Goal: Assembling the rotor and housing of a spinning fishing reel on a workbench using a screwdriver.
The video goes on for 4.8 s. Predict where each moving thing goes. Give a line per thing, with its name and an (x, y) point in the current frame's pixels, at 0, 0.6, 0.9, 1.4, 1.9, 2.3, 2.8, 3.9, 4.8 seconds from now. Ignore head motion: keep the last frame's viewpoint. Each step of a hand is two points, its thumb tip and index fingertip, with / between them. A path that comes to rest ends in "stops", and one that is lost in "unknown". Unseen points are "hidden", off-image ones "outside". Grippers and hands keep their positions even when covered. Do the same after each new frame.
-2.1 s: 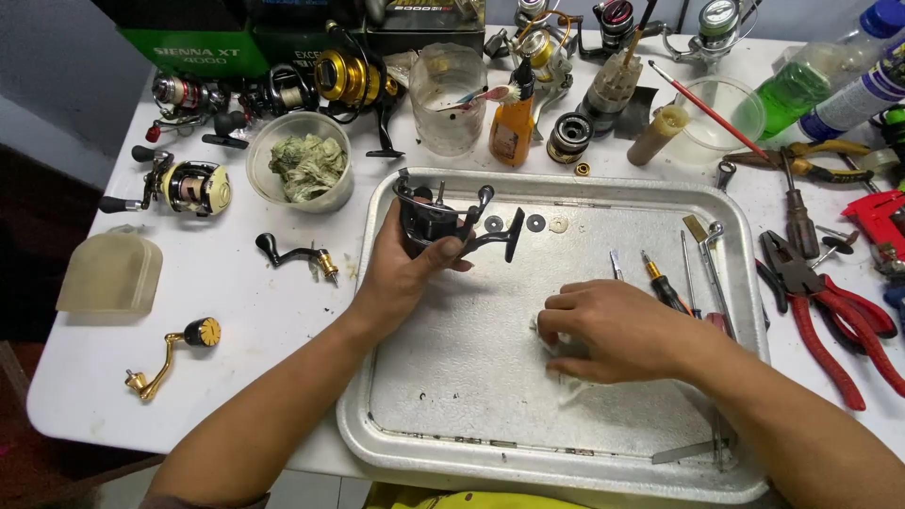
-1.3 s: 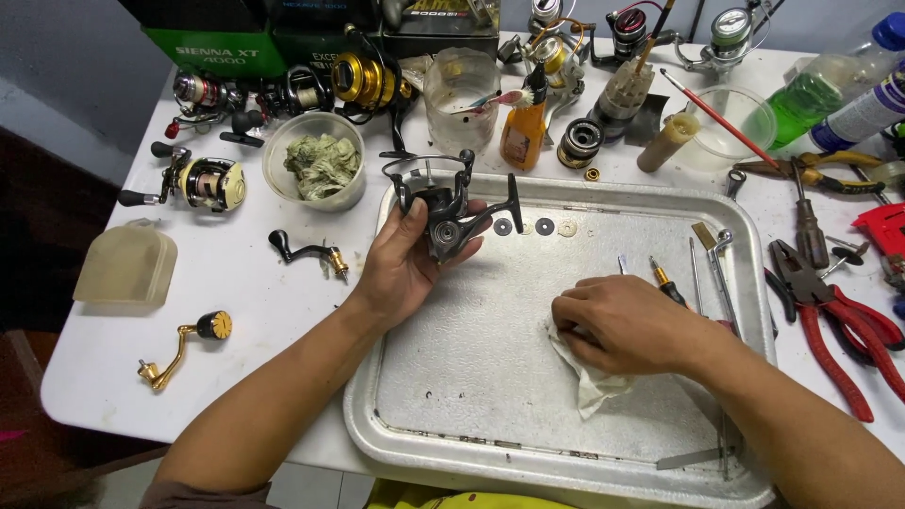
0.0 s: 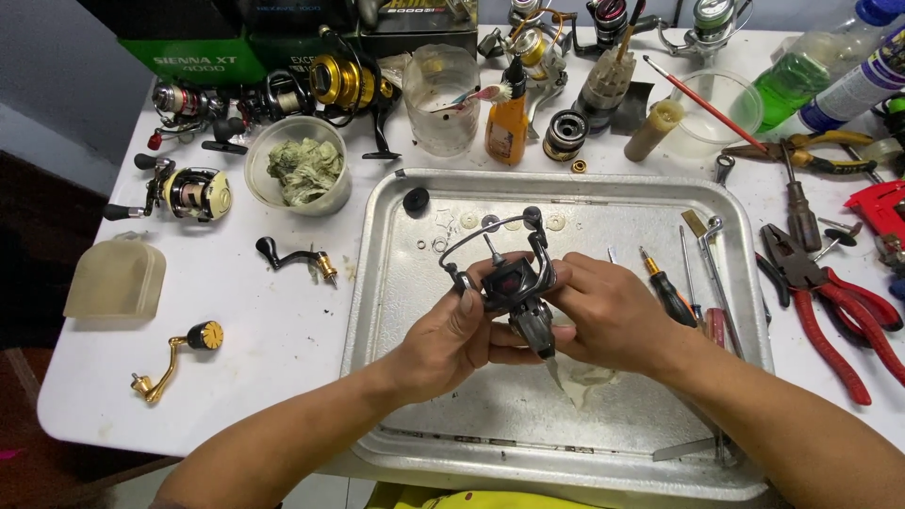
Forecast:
black spinning reel body: (515, 288) (508, 290) (508, 291) (511, 285) (498, 300) (500, 292) (505, 302) (514, 288) (517, 280)
left hand: (468, 290)/(526, 252) (456, 279)/(546, 285) (458, 282)/(537, 276) (461, 276)/(524, 264) (530, 365)/(510, 240) (494, 338)/(516, 246) (471, 303)/(515, 270) (482, 307)/(461, 232) (471, 304)/(460, 219)
right hand: (537, 322)/(552, 310) (536, 334)/(555, 317) (531, 335)/(543, 314) (542, 302)/(547, 284) (566, 280)/(588, 288) (565, 283)/(574, 283) (557, 288)/(563, 272) (554, 282)/(580, 288) (562, 277)/(586, 284)

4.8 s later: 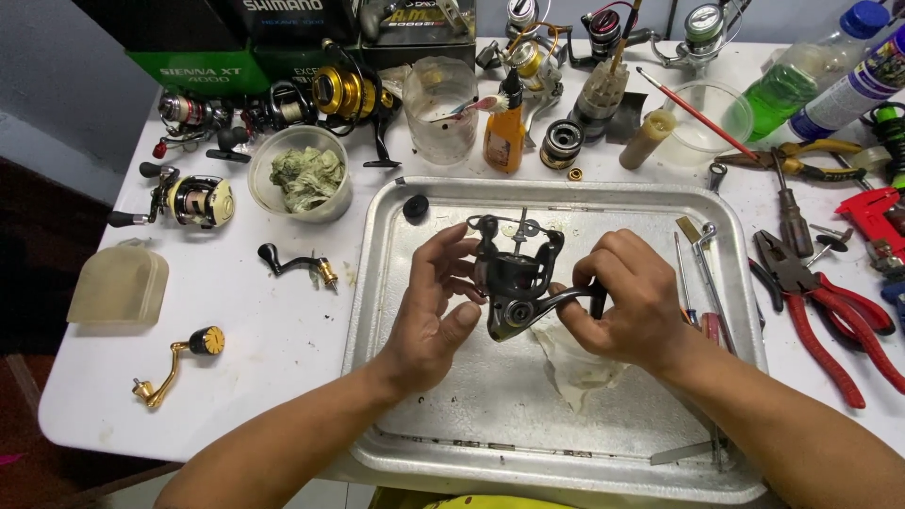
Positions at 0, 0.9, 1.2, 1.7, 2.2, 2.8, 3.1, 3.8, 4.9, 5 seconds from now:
black spinning reel body: (515, 286) (473, 270) (462, 257) (465, 259) (479, 280) (487, 293) (477, 286) (500, 321) (513, 327) (504, 324)
crumpled white tissue: (578, 368) (578, 368) (578, 368) (567, 366) (505, 294) (503, 323) (485, 329) (535, 332) (549, 327) (545, 342)
left hand: (470, 309)/(459, 226) (499, 309)/(466, 243) (480, 291)/(451, 233) (481, 290)/(460, 234) (508, 315)/(480, 255) (507, 329)/(489, 277) (501, 317)/(482, 293) (507, 348)/(509, 291) (500, 326)/(513, 306) (497, 342)/(513, 300)
right hand: (559, 282)/(582, 289) (540, 290)/(563, 237) (552, 334)/(558, 318) (583, 342)/(579, 331) (551, 274)/(550, 259) (516, 284)/(527, 286) (514, 281)/(508, 268) (527, 325)/(531, 299) (529, 335)/(531, 323) (530, 337)/(542, 317)

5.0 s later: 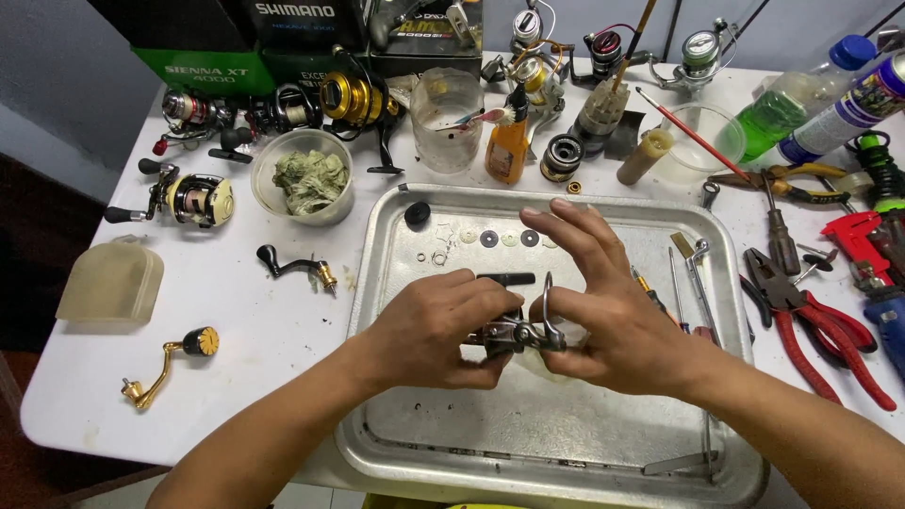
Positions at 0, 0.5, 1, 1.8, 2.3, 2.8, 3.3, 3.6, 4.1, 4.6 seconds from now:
black spinning reel body: (509, 329) (475, 320) (481, 330) (489, 298) (498, 301) (522, 339) (527, 367) (533, 369) (513, 331) (517, 332)
crumpled white tissue: (557, 346) (534, 363) (547, 367) (610, 402) (625, 399) stops
left hand: (502, 347)/(519, 306) (485, 336)/(477, 316) (489, 330)/(502, 315) (483, 307)/(503, 274) (471, 285)/(516, 273) (512, 380)/(528, 312) (530, 405)/(550, 333) (531, 401)/(548, 343) (526, 346)/(541, 322) (519, 343)/(531, 320)
right hand: (534, 343)/(547, 324) (511, 329)/(519, 332) (502, 342)/(498, 328) (563, 393)/(563, 373) (566, 326)/(546, 254) (555, 337)/(548, 290) (560, 331)/(559, 270) (561, 326)/(572, 259) (563, 320)/(563, 270) (567, 319)/(563, 283)

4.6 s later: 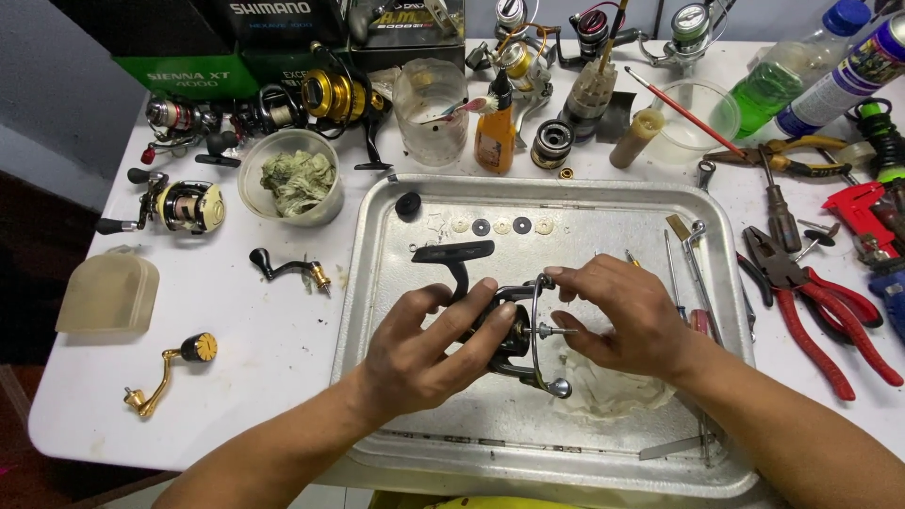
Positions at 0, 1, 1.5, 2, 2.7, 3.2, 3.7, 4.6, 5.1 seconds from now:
black spinning reel body: (503, 325) (494, 324) (494, 335) (493, 341) stops
left hand: (506, 337)/(514, 314) (512, 365)/(500, 305) (496, 363)/(503, 319) (498, 374)/(505, 329) (499, 370)/(503, 328) (497, 373)/(504, 324) (491, 369)/(501, 319) (486, 367)/(495, 313) (486, 368)/(496, 325)
right hand: (556, 310)/(549, 273) (527, 324)/(552, 272) (535, 334)/(532, 298) (532, 349)/(527, 319) (530, 346)/(532, 317) (533, 347)/(534, 321) (532, 342)/(531, 316) (540, 333)/(537, 318) (543, 338)/(540, 328)

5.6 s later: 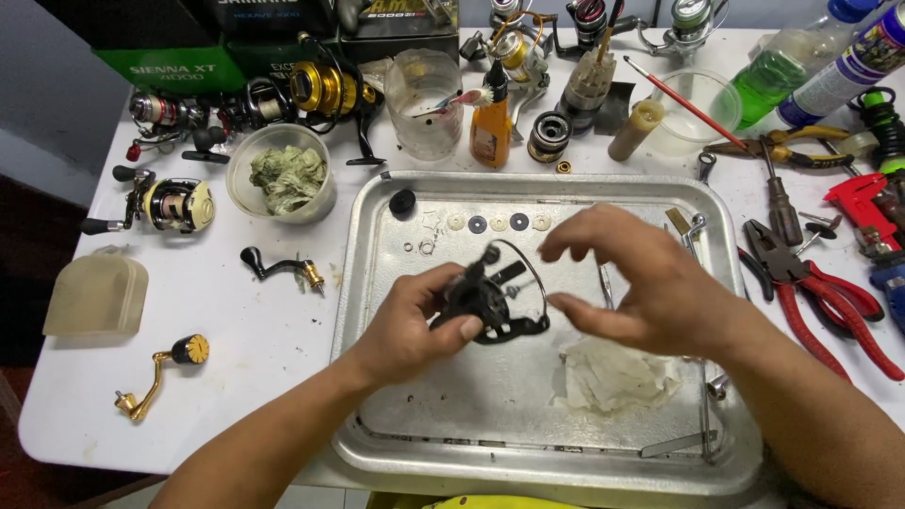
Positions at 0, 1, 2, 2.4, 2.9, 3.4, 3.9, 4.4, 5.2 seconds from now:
black spinning reel body: (481, 303) (478, 231) (473, 228) (471, 228) (469, 225) (464, 220) (464, 222) (466, 221) (436, 209)
crumpled white tissue: (615, 376) (615, 376) (615, 376) (615, 376) (615, 376) (615, 376) (615, 376) (519, 303) (525, 330)
left hand: (480, 323)/(483, 312) (465, 238)/(480, 239) (474, 236)/(482, 220) (467, 240)/(472, 225) (463, 235)/(473, 219) (458, 228)/(464, 221) (458, 230)/(463, 223) (459, 232)/(469, 213) (420, 202)/(458, 194)
right hand: (552, 303)/(543, 255) (601, 277)/(602, 257) (541, 376)/(536, 368) (526, 408)/(536, 397) (494, 412)/(504, 404) (591, 433)/(602, 421) (523, 430)/(497, 419) (504, 400)/(494, 391) (561, 352)/(552, 341)

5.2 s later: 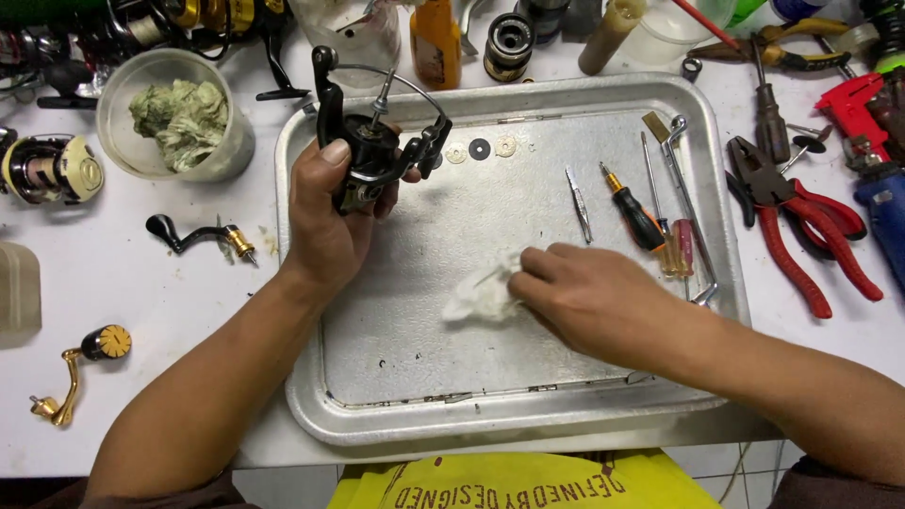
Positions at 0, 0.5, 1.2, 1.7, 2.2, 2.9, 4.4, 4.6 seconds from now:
black spinning reel body: (368, 153) (370, 155) (432, 193) (434, 200) (433, 202) (428, 174) (371, 164) (365, 162)
crumpled white tissue: (488, 294) (475, 312) (475, 312) (475, 312) (475, 312) (467, 301) (404, 304) (402, 302)
tiny metal part: hidden hidden (556, 154) (547, 202) (540, 195) hidden hidden hidden
left hand: (342, 145)/(395, 130) (343, 153)/(395, 134) (428, 216)/(446, 177) (427, 225)/(444, 183) (428, 229)/(445, 186) (412, 190)/(436, 169) (389, 197)/(363, 162) (388, 194)/(361, 159)
right hand: (533, 305)/(523, 293) (562, 129)/(562, 108) (566, 167)/(561, 150) (560, 211)/(555, 204) (549, 203)/(553, 196) (531, 301)/(511, 280) (418, 288)/(397, 254) (417, 288)/(394, 253)

